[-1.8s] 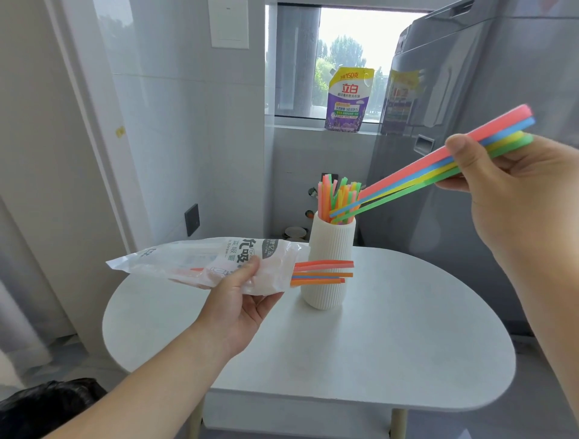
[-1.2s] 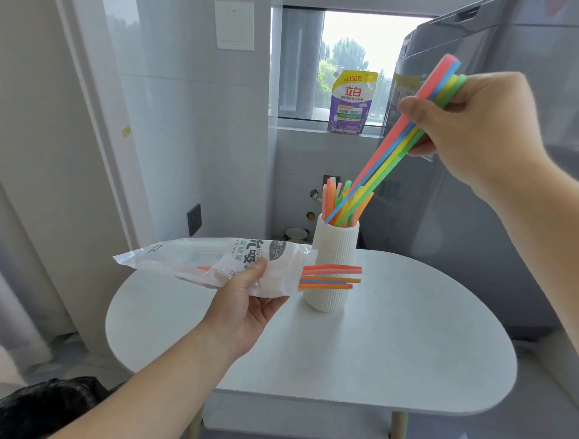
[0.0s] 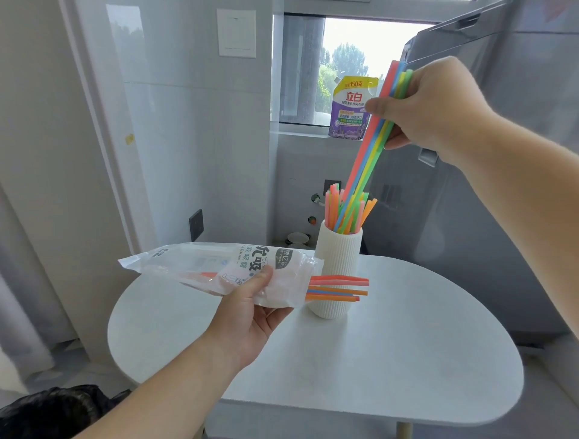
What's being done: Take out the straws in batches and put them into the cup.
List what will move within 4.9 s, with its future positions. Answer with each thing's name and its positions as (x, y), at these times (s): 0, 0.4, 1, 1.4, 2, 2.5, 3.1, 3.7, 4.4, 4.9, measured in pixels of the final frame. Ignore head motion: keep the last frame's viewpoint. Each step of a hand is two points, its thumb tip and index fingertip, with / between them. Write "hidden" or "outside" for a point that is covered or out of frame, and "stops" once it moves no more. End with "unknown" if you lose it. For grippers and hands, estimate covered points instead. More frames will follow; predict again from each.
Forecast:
clear plastic straw wrapper: (228, 271) (228, 270) (227, 269) (229, 270) (230, 271) (224, 265) (226, 256) (234, 263) (239, 276) (209, 271)
bunch of pink, blue, yellow and green straws: (372, 150) (367, 155) (349, 198) (349, 202) hidden hidden hidden hidden hidden hidden
bunch of mostly red and orange straws: (307, 287) (307, 287) (307, 287) (309, 290) (310, 292) (308, 289) (291, 284) (328, 281) (344, 275) (420, 218)
left hand: (275, 269)/(275, 259) (274, 269)/(273, 260) (274, 270)/(275, 260) (276, 271)/(278, 262) (278, 272)/(279, 263) (275, 269)/(277, 258) (293, 273)/(294, 261) (296, 273)/(295, 258) (298, 274)/(300, 264) (261, 260)/(265, 254)
right hand: (366, 100)/(386, 112) (359, 111)/(380, 116) (336, 176)/(356, 189) (338, 190)/(352, 137) (323, 201)/(329, 171) (381, 226)/(367, 243) (348, 302)/(345, 303) (375, 271)/(366, 273) (372, 254)/(355, 265) (449, 190)/(438, 204)

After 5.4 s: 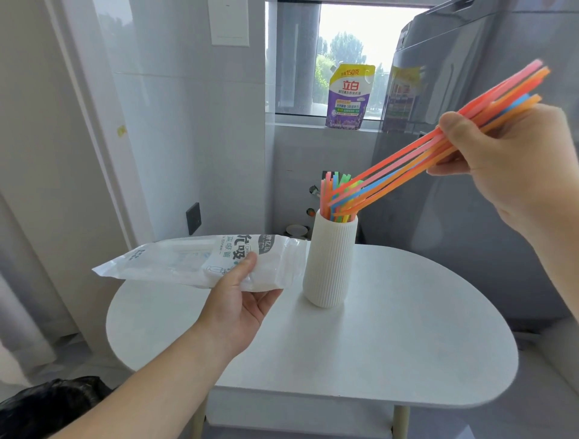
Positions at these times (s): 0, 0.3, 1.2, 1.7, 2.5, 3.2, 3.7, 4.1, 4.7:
clear plastic straw wrapper: (206, 262) (208, 260) (213, 259) (216, 260) (219, 259) (220, 258) (220, 258) (221, 258) (229, 254)
bunch of mostly red and orange straws: (434, 147) (406, 145) (379, 135) (382, 138) (347, 168) (342, 182) (340, 187) (336, 198) hidden
left hand: (259, 252)/(262, 246) (261, 254)/(264, 247) (267, 257)/(267, 247) (269, 257)/(270, 249) (272, 260)/(273, 248) (273, 260)/(275, 250) (274, 262)/(275, 250) (274, 260)/(274, 249) (285, 268)/(288, 253)
right hand: (448, 112)/(445, 132) (416, 111)/(416, 133) (381, 101)/(392, 125) (383, 106)/(393, 126) (334, 142)/(348, 157) (322, 164)/(333, 147) (323, 151)/(334, 106) (316, 168)/(324, 137) (356, 167)/(353, 171)

